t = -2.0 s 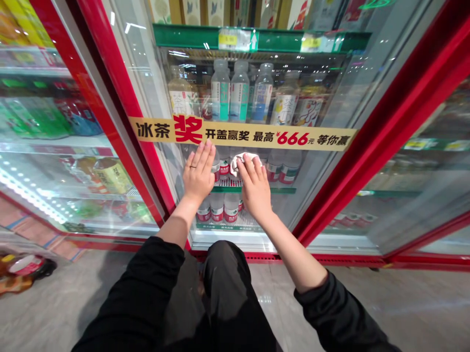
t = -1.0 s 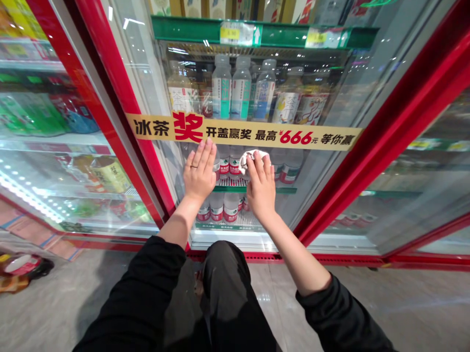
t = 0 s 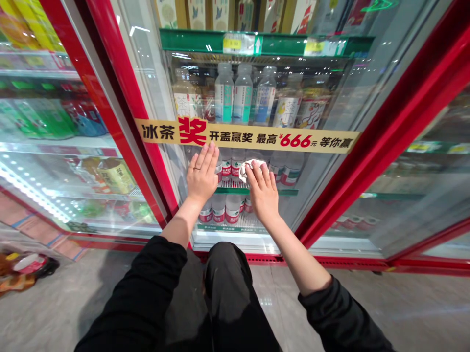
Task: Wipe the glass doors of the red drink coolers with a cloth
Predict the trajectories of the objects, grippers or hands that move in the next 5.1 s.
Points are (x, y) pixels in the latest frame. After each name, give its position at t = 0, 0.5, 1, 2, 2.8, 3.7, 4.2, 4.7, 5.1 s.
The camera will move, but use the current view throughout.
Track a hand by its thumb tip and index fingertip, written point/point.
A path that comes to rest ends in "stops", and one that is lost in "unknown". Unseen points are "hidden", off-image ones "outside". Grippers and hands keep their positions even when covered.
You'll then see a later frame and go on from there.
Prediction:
white cloth: (251, 171) (257, 175) (256, 179) (254, 181) (266, 169) (279, 166) (278, 164) (282, 161) (286, 170)
left hand: (211, 170)/(217, 146) (211, 171)/(217, 146) (210, 171)/(217, 146) (210, 171)/(216, 147) (210, 171)/(216, 146) (238, 169)/(249, 142) (235, 169)/(248, 143) stops
right hand: (253, 184)/(244, 166) (258, 187)/(250, 169) (259, 191)/(249, 174) (258, 194)/(245, 177) (265, 186)/(262, 164) (275, 181)/(275, 158) (276, 182)/(276, 158) (279, 180)/(281, 154) (280, 186)/(285, 163)

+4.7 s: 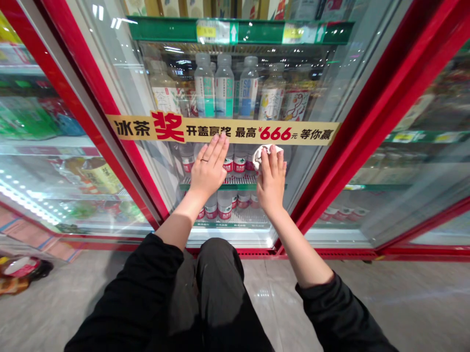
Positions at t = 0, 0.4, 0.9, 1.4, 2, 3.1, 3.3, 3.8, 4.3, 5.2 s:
white cloth: (266, 155) (271, 164) (267, 170) (264, 177) (264, 173) (290, 168) (276, 165) (294, 162) (298, 178) (297, 184)
left hand: (219, 165)/(228, 137) (218, 165)/(227, 137) (218, 164)/(228, 137) (219, 164)/(227, 139) (219, 164)/(227, 139) (221, 165)/(227, 138) (235, 170)/(249, 146) (255, 174)/(274, 150) (256, 175)/(273, 150) (237, 196)/(251, 174)
right hand: (264, 175)/(264, 148) (266, 181)/(268, 157) (265, 185)/(264, 163) (264, 191)/(258, 170) (266, 188)/(260, 168) (284, 185)/(292, 163) (276, 183)/(273, 159) (289, 181)/(293, 157) (291, 195)/(301, 171) (286, 201)/(300, 178)

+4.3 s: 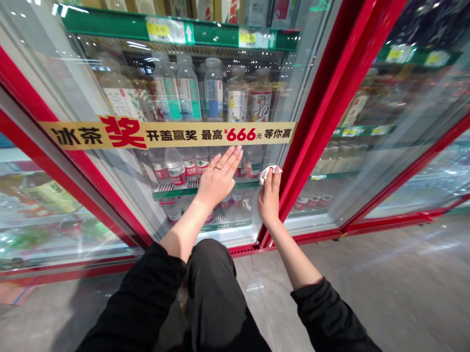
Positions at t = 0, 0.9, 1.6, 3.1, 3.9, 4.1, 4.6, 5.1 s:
white cloth: (269, 175) (269, 181) (257, 179) (247, 175) (232, 187) (228, 177) (213, 183) (204, 185)
left hand: (229, 176)/(241, 151) (212, 199)/(223, 176) (201, 199)/(200, 182) (211, 200)/(200, 180) (193, 208)/(192, 189) (169, 204)/(167, 185) (158, 197)/(167, 181) (158, 196)/(166, 182)
right hand: (265, 191)/(270, 169) (262, 198)/(270, 175) (254, 194)/(257, 173) (240, 192)/(246, 168) (233, 203)/(225, 182) (227, 196)/(222, 171) (216, 199)/(203, 178) (207, 195)/(197, 180)

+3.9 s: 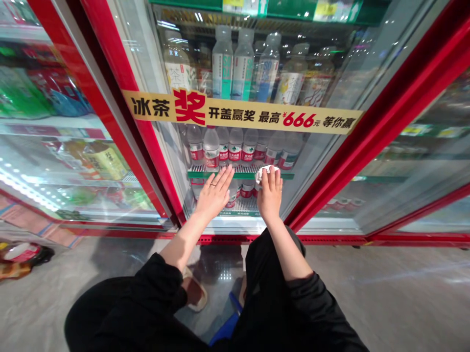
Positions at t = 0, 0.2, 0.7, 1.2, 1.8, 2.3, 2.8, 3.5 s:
white cloth: (267, 175) (266, 165) (249, 169) (241, 169) (223, 163) (218, 155) (205, 158) (177, 164)
left hand: (227, 190)/(232, 170) (207, 183)/(211, 164) (196, 175)/(209, 161) (197, 175)/(209, 161) (196, 175)/(208, 161) (188, 178)/(189, 163) (186, 179)/(186, 164) (174, 178)/(162, 163)
right hand: (264, 191)/(260, 169) (260, 183)/(262, 157) (250, 184)/(240, 163) (242, 179)/(236, 163) (223, 174)/(214, 159) (219, 168)/(210, 150) (209, 170)/(197, 153) (184, 174)/(167, 159)

